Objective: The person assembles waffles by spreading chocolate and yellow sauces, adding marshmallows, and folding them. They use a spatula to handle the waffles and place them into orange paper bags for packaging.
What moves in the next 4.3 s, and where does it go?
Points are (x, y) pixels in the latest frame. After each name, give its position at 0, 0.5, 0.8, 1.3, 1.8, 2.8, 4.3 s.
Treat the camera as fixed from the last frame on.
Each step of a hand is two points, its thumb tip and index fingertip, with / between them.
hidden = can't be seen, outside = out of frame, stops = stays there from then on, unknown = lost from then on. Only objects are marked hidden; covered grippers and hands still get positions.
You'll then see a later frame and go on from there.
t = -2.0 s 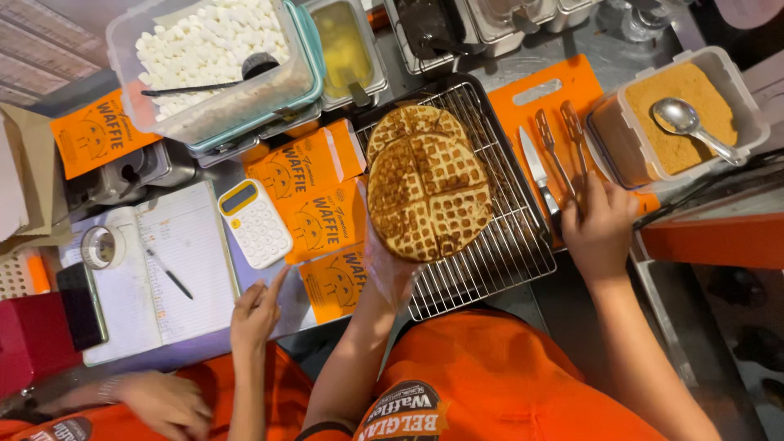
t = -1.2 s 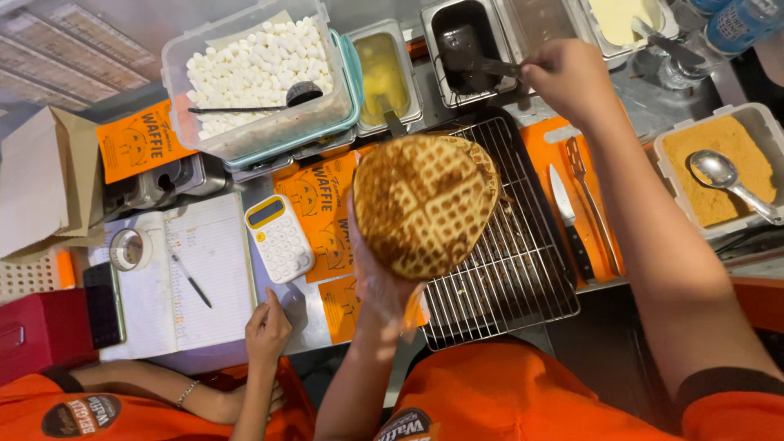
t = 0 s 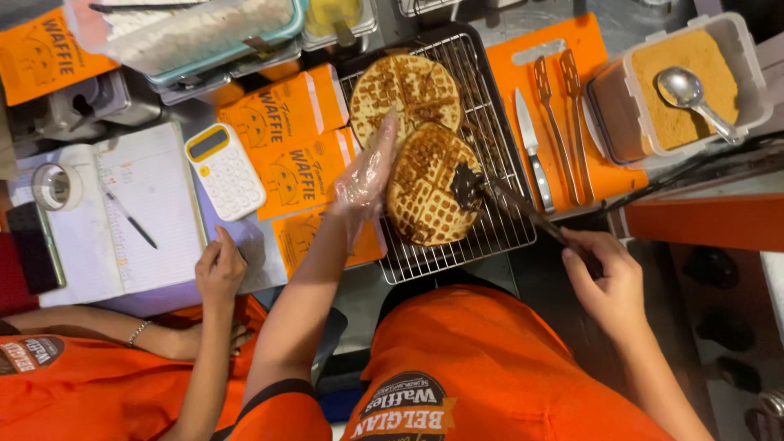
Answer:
chocolate spreading spatula: (524, 211) (469, 255) (466, 264) (506, 253) (477, 260) (514, 207) (525, 251)
left hand: (389, 115)/(395, 110) (429, 177)/(438, 141) (429, 179)/(444, 145) (431, 180)/(444, 147) (434, 181)/(448, 147) (437, 177)/(449, 142) (455, 166)/(460, 129)
right hand: (567, 250)/(566, 231) (507, 283)/(496, 259) (501, 288)/(492, 267) (529, 302)/(514, 274) (521, 294)/(502, 270) (562, 248)/(545, 224) (570, 281)/(558, 275)

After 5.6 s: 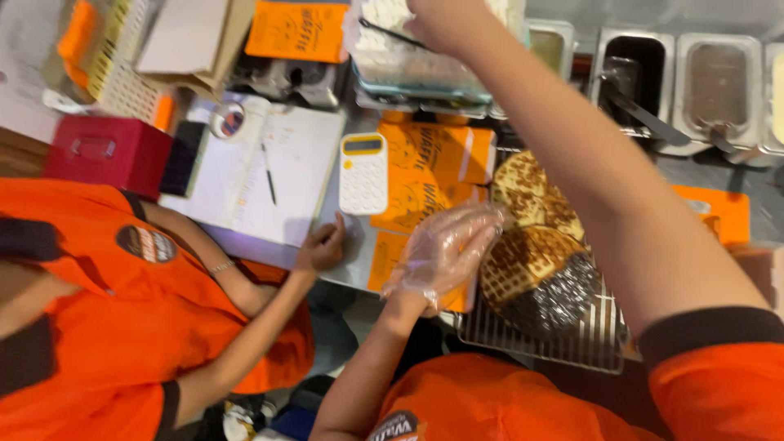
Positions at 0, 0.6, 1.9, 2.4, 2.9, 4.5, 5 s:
black plastic scoop: (398, 36) (444, 4) hidden hidden (566, 178) hidden hidden
left hand: (493, 231)/(499, 217) (354, 5)/(354, 5) (374, 1)/(376, 3) unknown
right hand: (409, 29)/(421, 17) outside unknown

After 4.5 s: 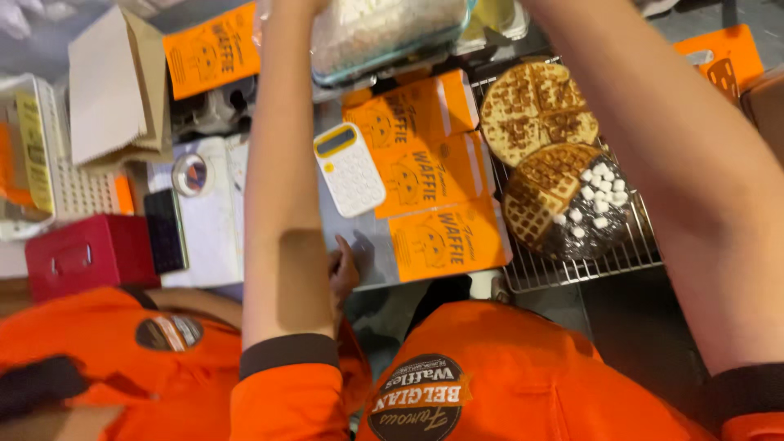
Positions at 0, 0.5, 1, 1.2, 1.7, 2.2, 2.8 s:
black plastic scoop: hidden hidden (570, 50) (659, 236) (694, 294) (691, 300) (700, 298)

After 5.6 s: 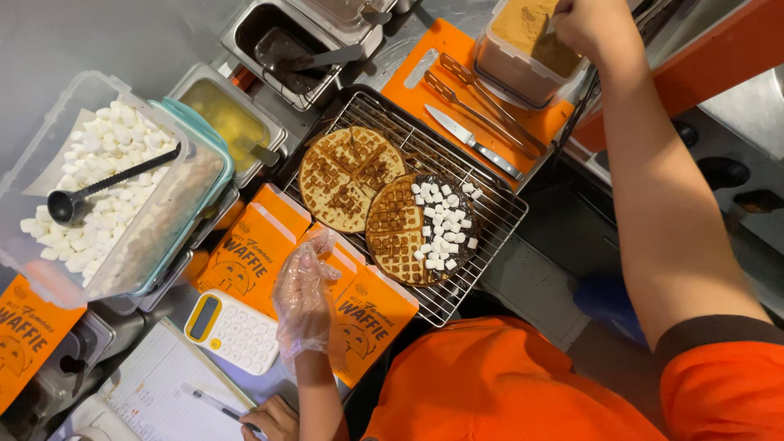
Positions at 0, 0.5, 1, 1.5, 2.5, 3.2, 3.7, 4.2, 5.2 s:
round browned waffle: (421, 229) (421, 229) (421, 229) (421, 229) (397, 241) (391, 240) (411, 222) (409, 216) (415, 236)
large metal spoon: (557, 21) (553, 43) (446, 195) (437, 200) (441, 247) (421, 270) hidden hidden (555, 82)
slotted metal tongs: (485, 105) (485, 105) (485, 105) (485, 105) (485, 105) (485, 105) (485, 105) (485, 105) (524, 230)
left hand: (306, 253)/(320, 239) (318, 256)/(327, 242) (346, 254)/(337, 244) (353, 256)/(337, 246) (364, 257)/(339, 259) (359, 252)/(344, 239) (438, 247)/(412, 210) (451, 252)/(431, 210) (416, 240)/(404, 202)
right hand: (570, 18)/(559, 15) (573, 38)/(578, 15) (469, 196)/(465, 161) (460, 196)/(455, 170) (466, 239)/(458, 212) (449, 259)/(440, 234) (545, 67)/(550, 63) unknown

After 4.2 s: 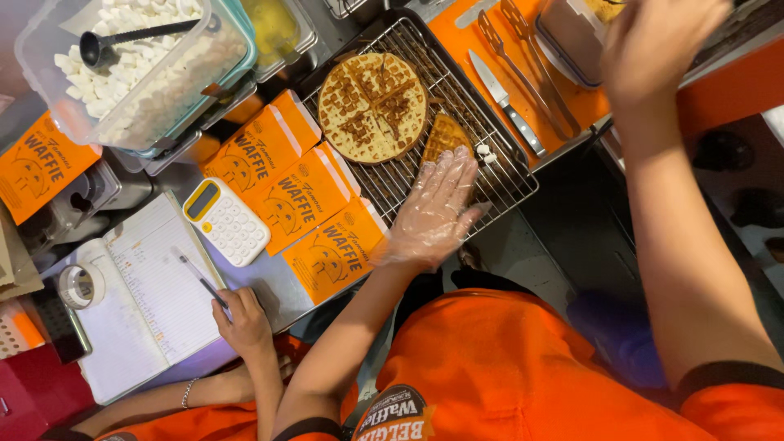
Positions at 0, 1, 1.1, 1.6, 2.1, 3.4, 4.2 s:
round browned waffle: (446, 159) (441, 185) (443, 184) (447, 206) (428, 213) (388, 229) (390, 218)
slotted metal tongs: (530, 70) (559, 204) (547, 213) (502, 217) (478, 226) (447, 230) (446, 223)
orange paper waffle bag: (337, 250) (337, 250) (337, 250) (337, 250) (337, 250) (309, 272) (330, 242)
left hand: (481, 206)/(473, 156) (447, 185)/(447, 142) (448, 185)/(450, 143) (443, 186)/(465, 151) (309, 193)/(310, 173) (350, 237)/(357, 249) (384, 208)/(383, 210)

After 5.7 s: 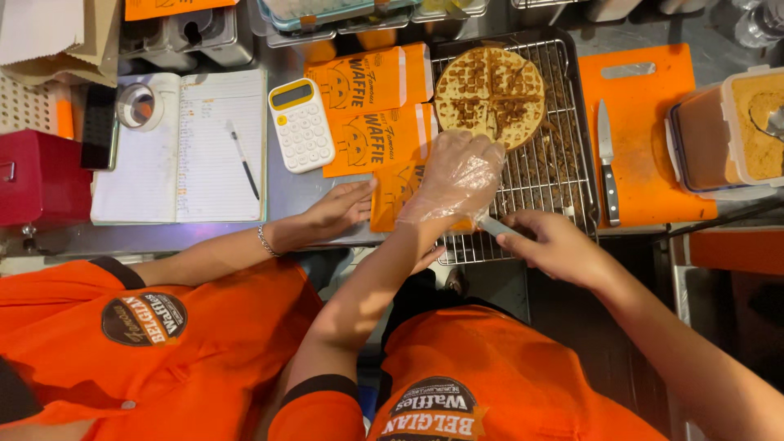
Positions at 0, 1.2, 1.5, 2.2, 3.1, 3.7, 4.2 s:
round pale waffle: (489, 97) (489, 97) (489, 97) (484, 108) (466, 146) (469, 139) (472, 147)
slotted metal tongs: (496, 227) (658, 298) (651, 306) (576, 202) (565, 226) (623, 170) (628, 87)
orange paper waffle bag: (410, 198) (382, 172) (382, 172) hidden hidden hidden hidden
left hand: (494, 164)/(496, 153) (610, 235)/(606, 214) (609, 234)/(606, 232) (509, 91)/(490, 42) (496, 121)/(497, 72) (467, 72)/(454, 61) (299, 23)/(298, 21)
right hand: (500, 238)/(505, 241) (639, 338)/(659, 323) (633, 347)/(651, 331) (597, 241)/(606, 220) (580, 247)/(580, 224) (608, 226)/(632, 208) outside

